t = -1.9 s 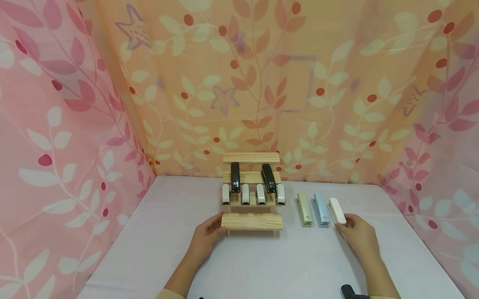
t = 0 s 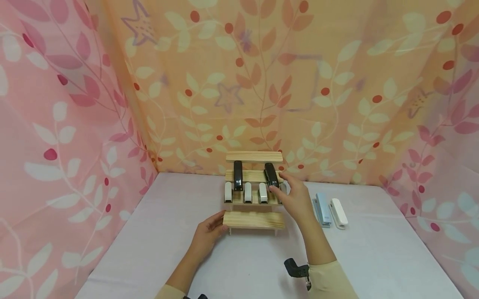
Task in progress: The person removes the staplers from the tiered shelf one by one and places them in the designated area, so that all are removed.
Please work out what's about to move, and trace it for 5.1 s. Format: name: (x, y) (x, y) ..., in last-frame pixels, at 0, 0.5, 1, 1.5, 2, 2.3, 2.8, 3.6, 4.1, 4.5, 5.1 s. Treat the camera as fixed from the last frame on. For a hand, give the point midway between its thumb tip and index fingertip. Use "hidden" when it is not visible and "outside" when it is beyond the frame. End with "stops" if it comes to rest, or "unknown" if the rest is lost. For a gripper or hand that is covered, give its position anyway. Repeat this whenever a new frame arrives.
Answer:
black stapler: (272, 175) (272, 177) (272, 177) (277, 174) (299, 179) (315, 183) (333, 185) (357, 189) (361, 195) (362, 200) (358, 208)
right hand: (274, 180) (270, 179) (272, 181) (281, 178) (307, 185) (323, 190) (340, 192) (365, 194) (370, 199) (370, 204) (365, 212)

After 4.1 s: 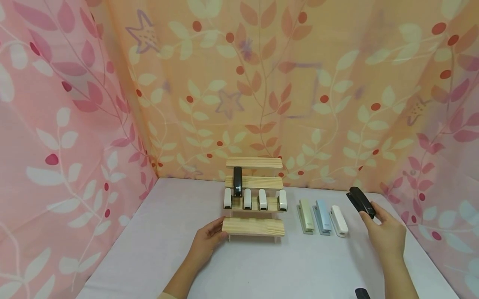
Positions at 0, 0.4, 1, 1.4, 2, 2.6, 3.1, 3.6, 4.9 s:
black stapler: (361, 203) (362, 207) (358, 215) (357, 217) (356, 219) (353, 220) stops
right hand: (370, 207) (370, 212) (365, 219) (364, 222) (363, 224) (359, 228) (358, 229) (361, 220) (317, 203)

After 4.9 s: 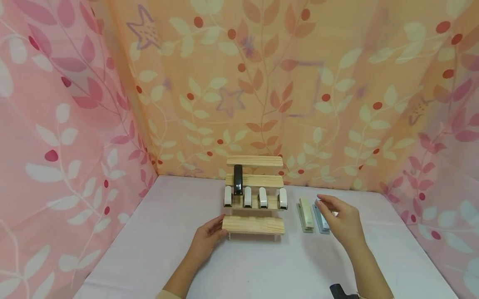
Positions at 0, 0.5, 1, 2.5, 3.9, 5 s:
black stapler: (238, 179) (238, 179) (238, 179) (238, 179) (248, 175) (302, 191)
right hand: (318, 202) (288, 189) (262, 187) (234, 184) (252, 178) (311, 197)

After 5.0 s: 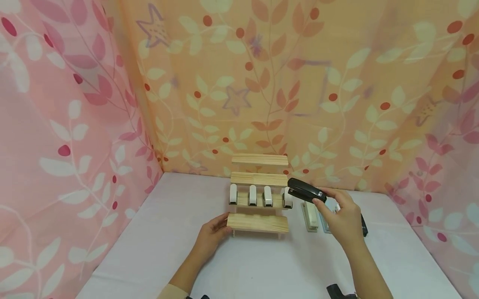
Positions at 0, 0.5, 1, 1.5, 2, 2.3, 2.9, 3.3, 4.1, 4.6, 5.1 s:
black stapler: (307, 190) (332, 200) (355, 199) (374, 205) (386, 212) (387, 216) (381, 220) (378, 221) stops
right hand: (317, 197) (344, 208) (367, 208) (384, 212) (397, 219) (397, 223) (390, 228) (388, 229) (382, 233) (381, 234) (389, 222)

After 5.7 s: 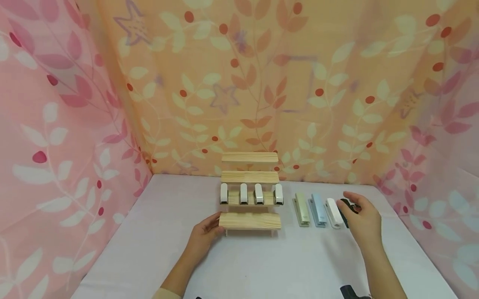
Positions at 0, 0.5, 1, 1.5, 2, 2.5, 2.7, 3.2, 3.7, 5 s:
small white stapler: (278, 194) (278, 194) (278, 194) (278, 194) (278, 194) (279, 195) (281, 195) (294, 195) (311, 211) (311, 230)
right hand: (342, 197) (302, 193) (285, 199) (280, 201) (277, 200) (278, 202) (280, 203) (295, 203) (313, 219) (312, 240)

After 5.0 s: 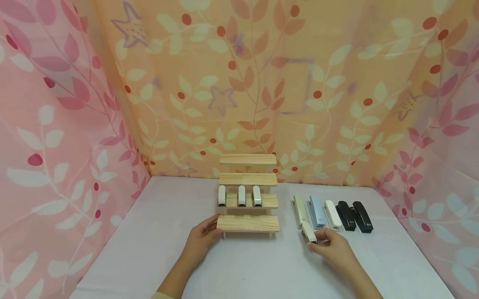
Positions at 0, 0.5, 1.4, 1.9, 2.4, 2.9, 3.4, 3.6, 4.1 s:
small white stapler: (308, 233) (307, 236) (306, 238) stops
right hand: (310, 243) (308, 246) (306, 249) (310, 239) (295, 216) (272, 206) (263, 204) (260, 204) (255, 204)

